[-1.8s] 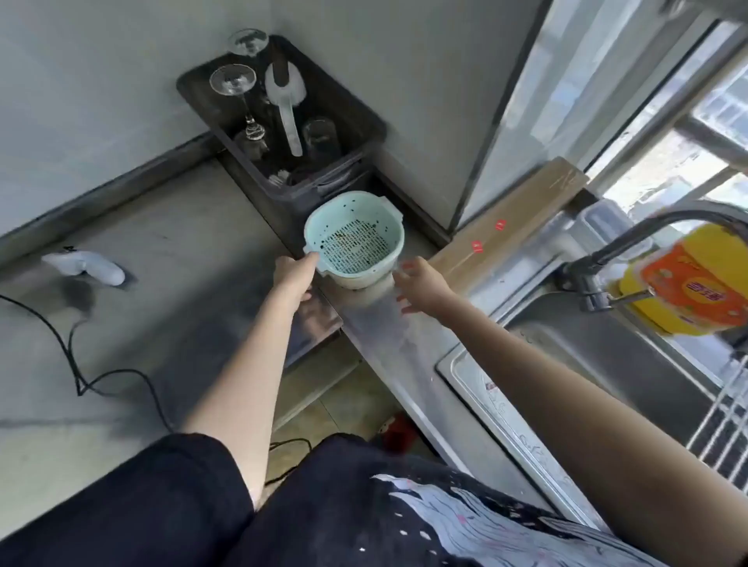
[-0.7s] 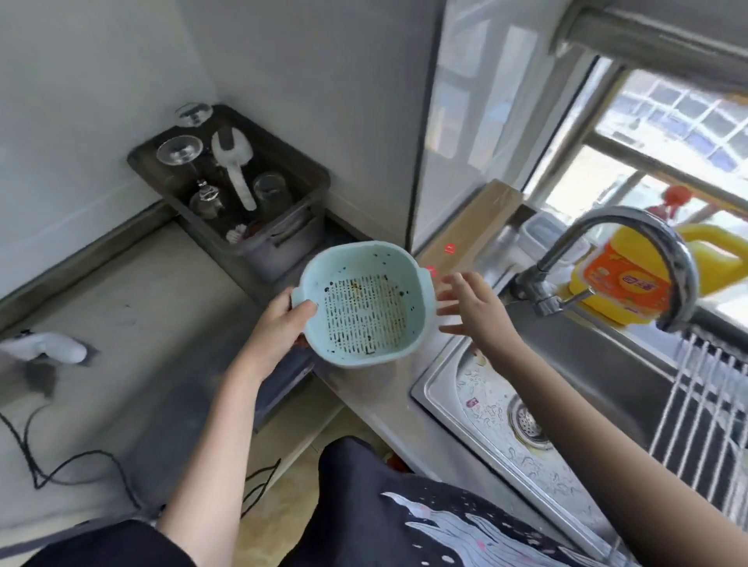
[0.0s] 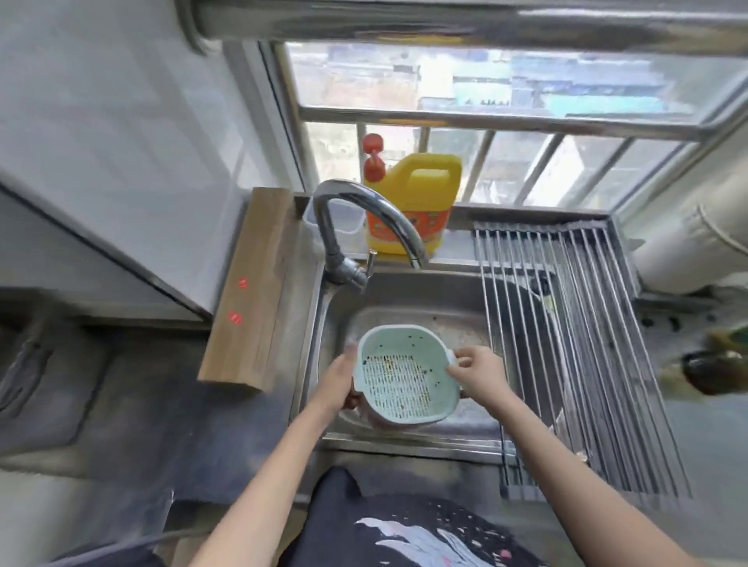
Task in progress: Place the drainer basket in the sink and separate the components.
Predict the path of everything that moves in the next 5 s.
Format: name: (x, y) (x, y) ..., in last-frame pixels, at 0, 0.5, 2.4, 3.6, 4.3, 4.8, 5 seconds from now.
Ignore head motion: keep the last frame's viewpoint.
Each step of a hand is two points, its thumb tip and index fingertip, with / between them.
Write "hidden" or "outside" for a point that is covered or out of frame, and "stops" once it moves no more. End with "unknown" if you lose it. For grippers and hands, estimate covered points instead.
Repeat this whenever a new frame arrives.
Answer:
mint green drainer basket: (404, 374) (402, 369) hidden (473, 336) stops
cream drainer basket: hidden hidden (377, 346) (409, 365) (456, 377) (494, 386) (494, 386)
transparent plastic container: hidden hidden (344, 345) (352, 330) (357, 341) (363, 338) (369, 343)
left hand: (359, 343)/(376, 373) (357, 359)/(361, 376) (340, 341)/(348, 355) (362, 336)/(359, 352) (355, 336)/(348, 353) (362, 334)/(356, 352) (365, 398)/(372, 383)

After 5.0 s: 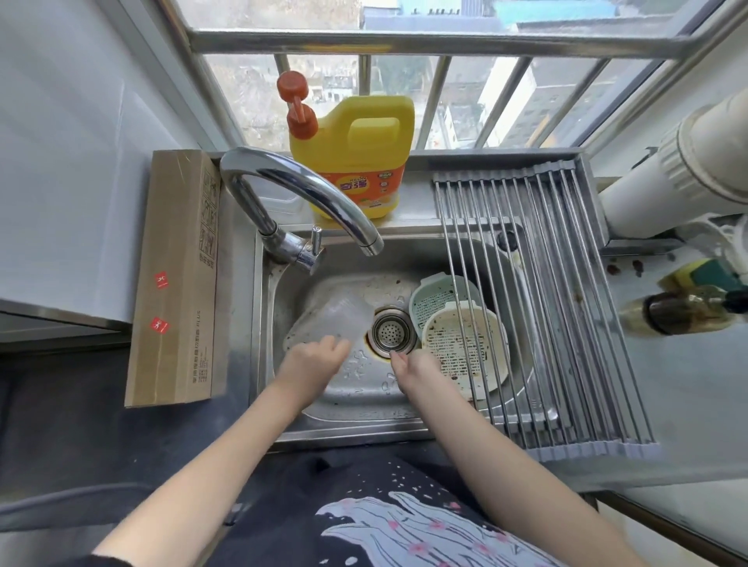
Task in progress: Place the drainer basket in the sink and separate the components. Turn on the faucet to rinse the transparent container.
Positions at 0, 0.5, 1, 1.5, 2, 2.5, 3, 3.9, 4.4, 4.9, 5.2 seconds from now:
transparent plastic container: (327, 329) (338, 339) (365, 315) (361, 285) (331, 219) (338, 217) (343, 292) (337, 327) (342, 329) (342, 329) (363, 320)
chrome faucet lever: (317, 242) (317, 242) (317, 242) hidden hidden hidden hidden (321, 249) (326, 256) stops
left hand: (331, 388)/(335, 374) (310, 414)/(330, 405) (314, 313)/(308, 320) (303, 281)/(302, 288) (272, 224)/(278, 227) (272, 214)/(284, 216) (282, 299)/(282, 312) (287, 325)/(267, 333) (288, 333)/(267, 337) (289, 334)/(269, 336) (310, 327)/(293, 328)
right hand: (417, 358)/(408, 357) (418, 359)/(419, 339) (450, 296)/(439, 275) (456, 236)/(434, 222) (366, 88)/(296, 37) (369, 118)/(278, 85) (400, 152)/(360, 160) (316, 236)/(323, 239) (334, 249)/(345, 255) (335, 256)/(343, 258) (370, 252)/(362, 249)

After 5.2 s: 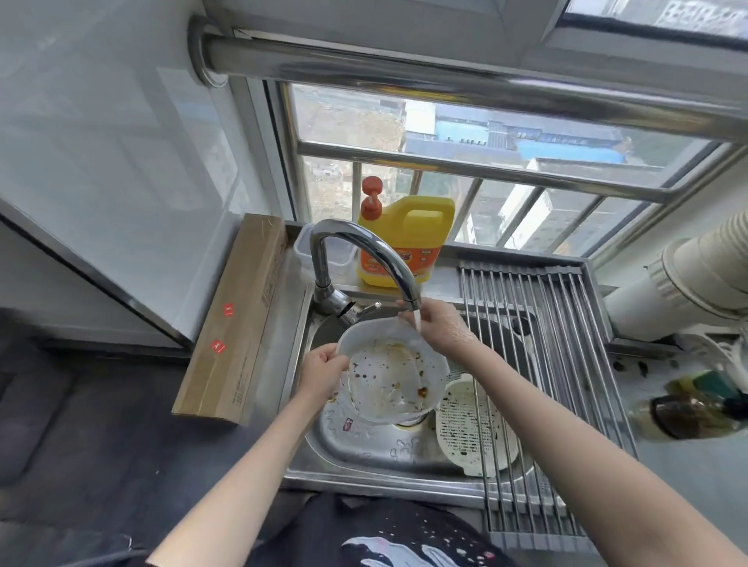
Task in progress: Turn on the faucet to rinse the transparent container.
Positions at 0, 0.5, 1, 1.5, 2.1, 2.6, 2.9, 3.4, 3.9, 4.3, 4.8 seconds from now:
transparent plastic container: (392, 369) (406, 358) (411, 366) (417, 360) (412, 360) (422, 359) (422, 363) (426, 369) (423, 369) (412, 366) (411, 356)
left hand: (343, 369)/(332, 365) (364, 347)/(347, 356) (365, 343)/(369, 362) (363, 358)/(370, 369) (378, 339)/(376, 349) (383, 346)/(369, 357) (382, 358)/(378, 365) (378, 362)/(379, 363) (378, 362)/(382, 362) (372, 359)/(376, 357) (369, 355)/(372, 352)
right hand: (405, 312)/(398, 309) (441, 332)/(448, 345) (456, 343)/(460, 358) (447, 336)/(460, 335) (450, 344)/(453, 351) (460, 341)/(463, 334) (444, 374)/(417, 345) (389, 392)/(385, 347) (395, 387)/(386, 351) (415, 376)/(399, 339) (397, 374)/(402, 349)

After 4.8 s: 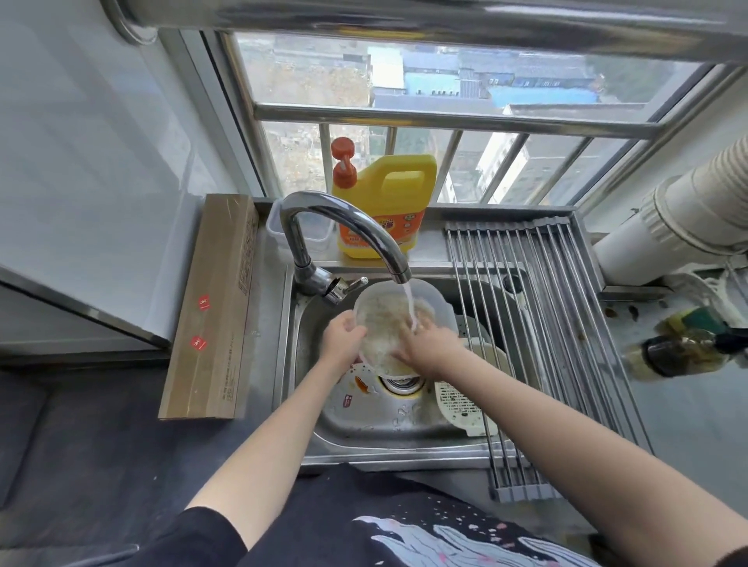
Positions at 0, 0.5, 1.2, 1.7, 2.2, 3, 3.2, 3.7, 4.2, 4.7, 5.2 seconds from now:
transparent plastic container: (403, 329) (410, 329) (409, 329) (402, 315) (411, 309) (409, 296) (401, 319) (401, 347) (399, 340) (405, 345) (396, 331)
left hand: (360, 333)/(362, 328) (370, 339)/(374, 330) (372, 325)/(372, 315) (359, 316)/(355, 321) (364, 308)/(364, 317) (382, 327)/(386, 330) (370, 355)/(377, 363) (356, 349)/(361, 355) (354, 342)/(358, 355) (360, 341)/(364, 355) (358, 350)/(365, 351)
right hand: (391, 348)/(393, 321) (410, 339)/(385, 315) (420, 333)/(397, 305) (407, 351)/(417, 343) (386, 367)/(387, 336) (427, 359)/(413, 347) (400, 364)/(417, 361) (400, 359)/(395, 334) (410, 348)/(397, 320) (411, 356)/(392, 332) (432, 294)/(430, 274)

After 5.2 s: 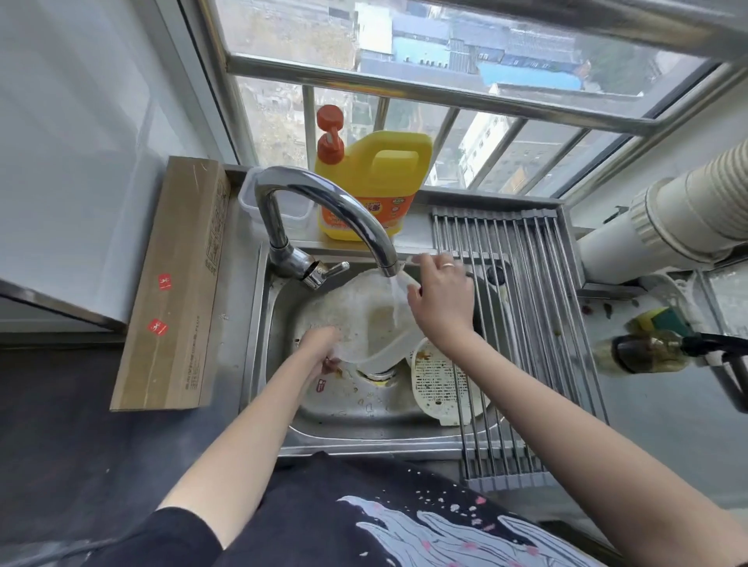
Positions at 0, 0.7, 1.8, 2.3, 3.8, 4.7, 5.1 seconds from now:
transparent plastic container: (376, 320) (397, 346) (370, 329) (386, 325) (384, 314) (334, 332) (366, 326)
right hand: (417, 285)/(416, 263) (395, 286)/(399, 290) (411, 318)/(419, 326) (420, 312)/(433, 323) (426, 314)/(436, 335) (350, 376)/(345, 395) (397, 332)/(376, 332)

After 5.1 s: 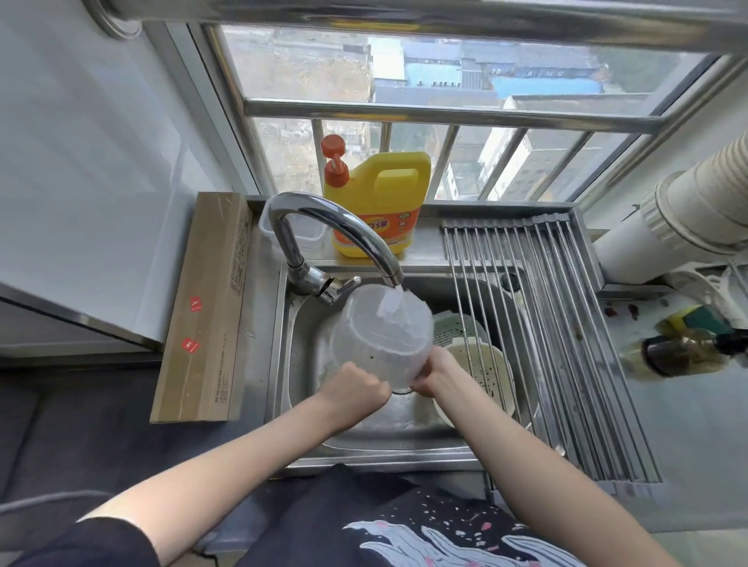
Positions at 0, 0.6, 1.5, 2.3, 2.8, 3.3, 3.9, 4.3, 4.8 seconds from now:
transparent plastic container: (381, 337) (414, 318) (413, 305) (390, 329) (393, 333) (402, 332) (394, 328) (374, 334) (390, 331)
left hand: (338, 423)/(354, 409) (356, 314)/(378, 328) (355, 314)/(372, 319) (376, 343)/(389, 335) (389, 365)/(400, 341) (399, 284)/(418, 296) (361, 278)/(377, 297) (340, 326)/(356, 330) (338, 339)/(352, 332)
right hand: (412, 342)/(392, 343) (460, 312)/(439, 312) (434, 296)/(425, 292) (406, 301)/(392, 308) unknown

